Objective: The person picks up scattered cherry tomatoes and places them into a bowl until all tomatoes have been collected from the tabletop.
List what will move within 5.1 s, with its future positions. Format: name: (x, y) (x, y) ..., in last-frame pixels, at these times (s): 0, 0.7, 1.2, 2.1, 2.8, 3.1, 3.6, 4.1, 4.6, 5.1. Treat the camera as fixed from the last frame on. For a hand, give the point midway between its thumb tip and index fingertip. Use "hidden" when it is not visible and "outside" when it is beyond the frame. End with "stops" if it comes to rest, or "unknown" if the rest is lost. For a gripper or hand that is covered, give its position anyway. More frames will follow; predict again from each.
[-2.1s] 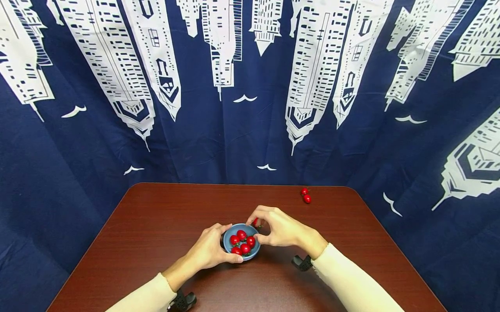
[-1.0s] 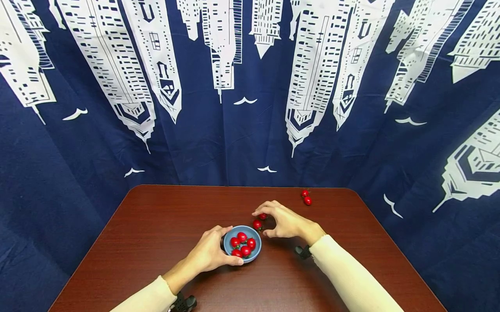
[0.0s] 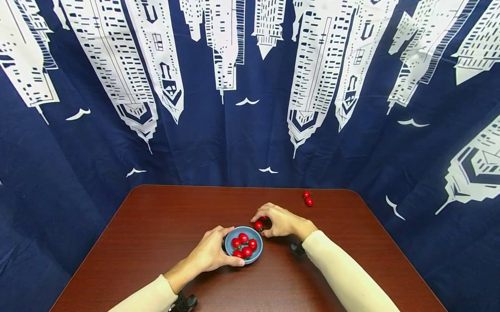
red cherry tomato: (259, 226) (259, 225) (259, 221) (259, 220) (252, 225) (249, 230) (241, 236) (235, 240) (232, 246) (231, 246)
right hand: (263, 228) (262, 226) (262, 222) (262, 221) (255, 227) (253, 232) (244, 239) (239, 243) (239, 242) (244, 240)

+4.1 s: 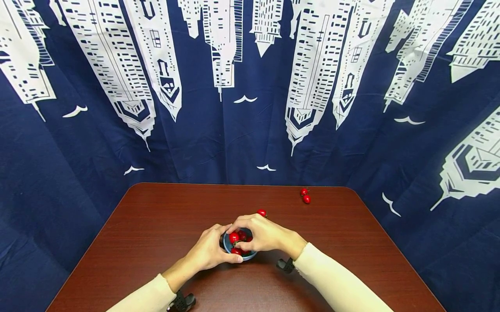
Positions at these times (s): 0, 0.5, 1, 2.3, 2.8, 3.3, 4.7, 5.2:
right hand: (237, 240) (238, 239) (242, 237) (259, 219) (263, 216) stops

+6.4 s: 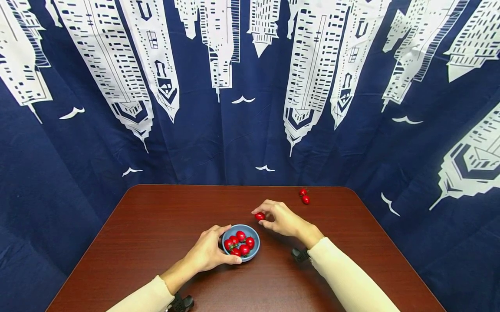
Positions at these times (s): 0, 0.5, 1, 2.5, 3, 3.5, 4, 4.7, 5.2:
red cherry tomato: (260, 217) (256, 221) (252, 228) (242, 240) stops
right hand: (262, 218) (257, 223) (254, 232) (247, 237) (251, 232) (259, 224) (276, 212) (297, 201) (306, 200)

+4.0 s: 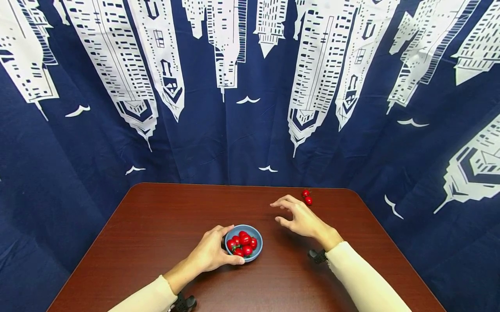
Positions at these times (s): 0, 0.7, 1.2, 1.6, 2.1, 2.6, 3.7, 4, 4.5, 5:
red cherry tomato: (309, 201) (309, 201) (309, 201) (309, 201) (307, 205) (304, 207) (289, 215) (280, 219) (270, 225) (262, 232)
right hand: (279, 213) (301, 202) (309, 201) (310, 203) (308, 207) (308, 207) (291, 217) (282, 219) (271, 226) (264, 233)

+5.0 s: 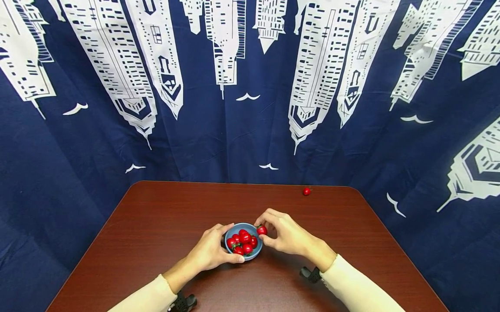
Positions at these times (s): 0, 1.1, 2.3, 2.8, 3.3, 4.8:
red cherry tomato: (262, 231) (255, 245) stops
red cherry tomato: (307, 192) (307, 192) (307, 192) (307, 192) (307, 192) (296, 205)
right hand: (264, 232) (257, 239) (288, 204) (300, 197) (306, 195) (298, 205)

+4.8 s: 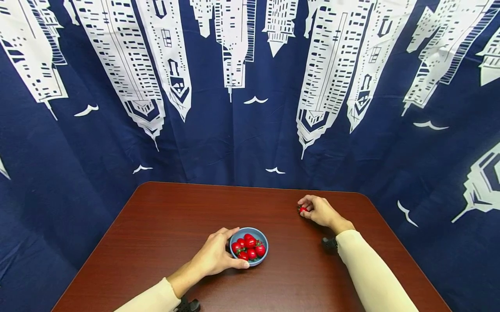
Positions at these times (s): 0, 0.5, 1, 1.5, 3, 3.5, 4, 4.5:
red cherry tomato: (303, 210) (303, 214) (299, 215) (290, 215) (261, 231) (255, 242) (250, 252) (253, 254)
right hand: (305, 210) (304, 216) (302, 216) (293, 217) (263, 235) (256, 245) (254, 244) (255, 241)

